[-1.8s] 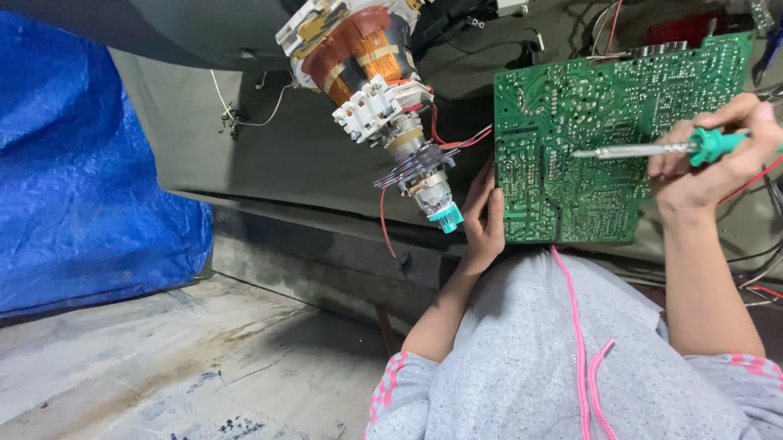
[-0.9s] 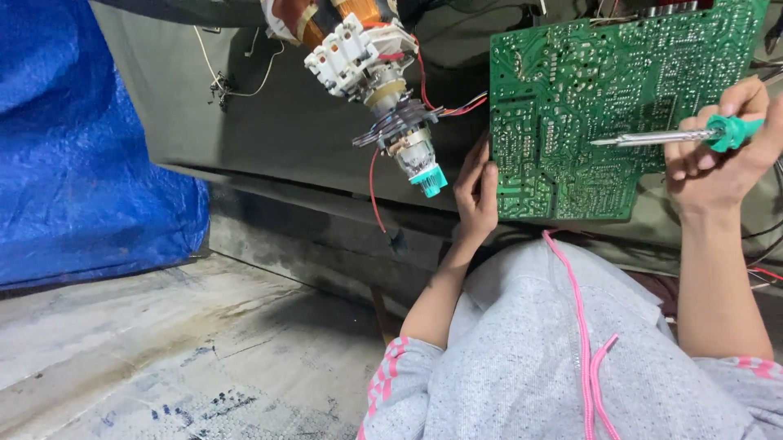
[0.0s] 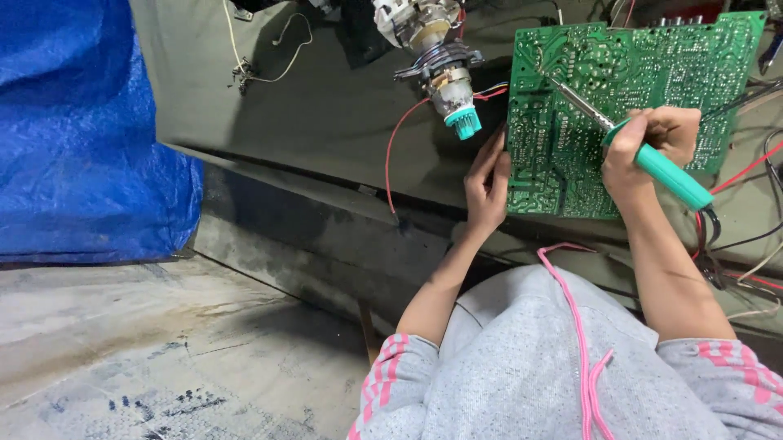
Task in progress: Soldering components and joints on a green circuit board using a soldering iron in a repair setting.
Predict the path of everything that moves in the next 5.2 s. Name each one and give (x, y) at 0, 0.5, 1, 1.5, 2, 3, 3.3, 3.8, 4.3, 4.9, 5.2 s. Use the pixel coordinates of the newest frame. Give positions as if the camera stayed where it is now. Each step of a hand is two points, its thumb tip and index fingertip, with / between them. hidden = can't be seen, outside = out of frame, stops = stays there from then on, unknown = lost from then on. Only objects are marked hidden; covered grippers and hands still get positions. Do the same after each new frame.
teal-handled soldering iron: (626, 142) (683, 105) (674, 114) (672, 117) (675, 111) stops
right hand: (646, 115)/(648, 130) (698, 69)/(695, 86) (690, 82)/(685, 97) (688, 86)/(683, 100) (694, 79)/(691, 92) stops

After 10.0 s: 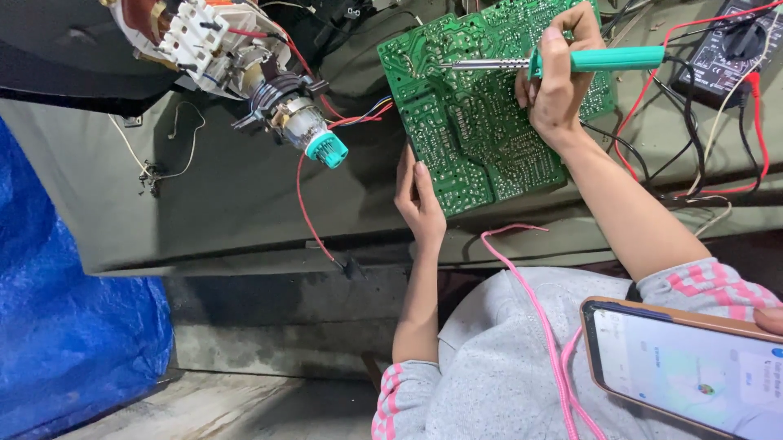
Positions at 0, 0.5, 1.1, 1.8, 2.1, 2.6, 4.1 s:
teal-handled soldering iron: (552, 62) (551, 63) (541, 72) (530, 68) stops
green circuit board: (500, 100) (500, 97) (492, 96) (488, 88) stops
right hand: (550, 26)/(551, 46) (548, 27)/(551, 47) (539, 32)/(543, 50) (529, 33)/(536, 48) stops

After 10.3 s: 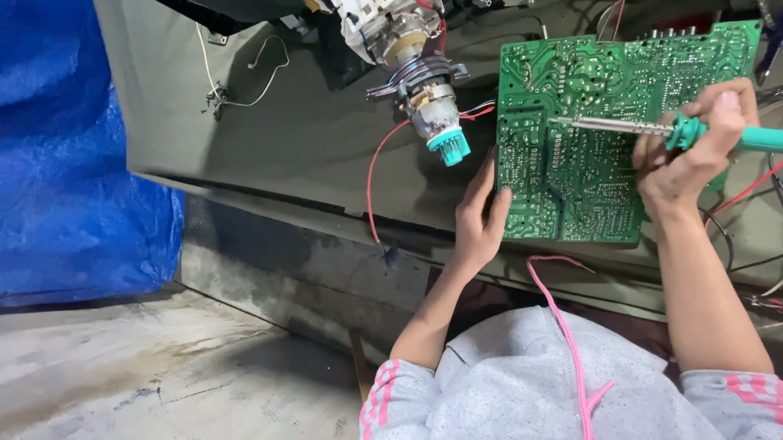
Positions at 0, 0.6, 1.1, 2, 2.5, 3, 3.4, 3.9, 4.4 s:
teal-handled soldering iron: (679, 132) (651, 152) stops
left hand: (500, 193)/(491, 157) (534, 239)/(487, 179) stops
right hand: (722, 93)/(697, 115) (685, 115)/(677, 132) (683, 115)/(672, 131) (681, 118)/(672, 131) stops

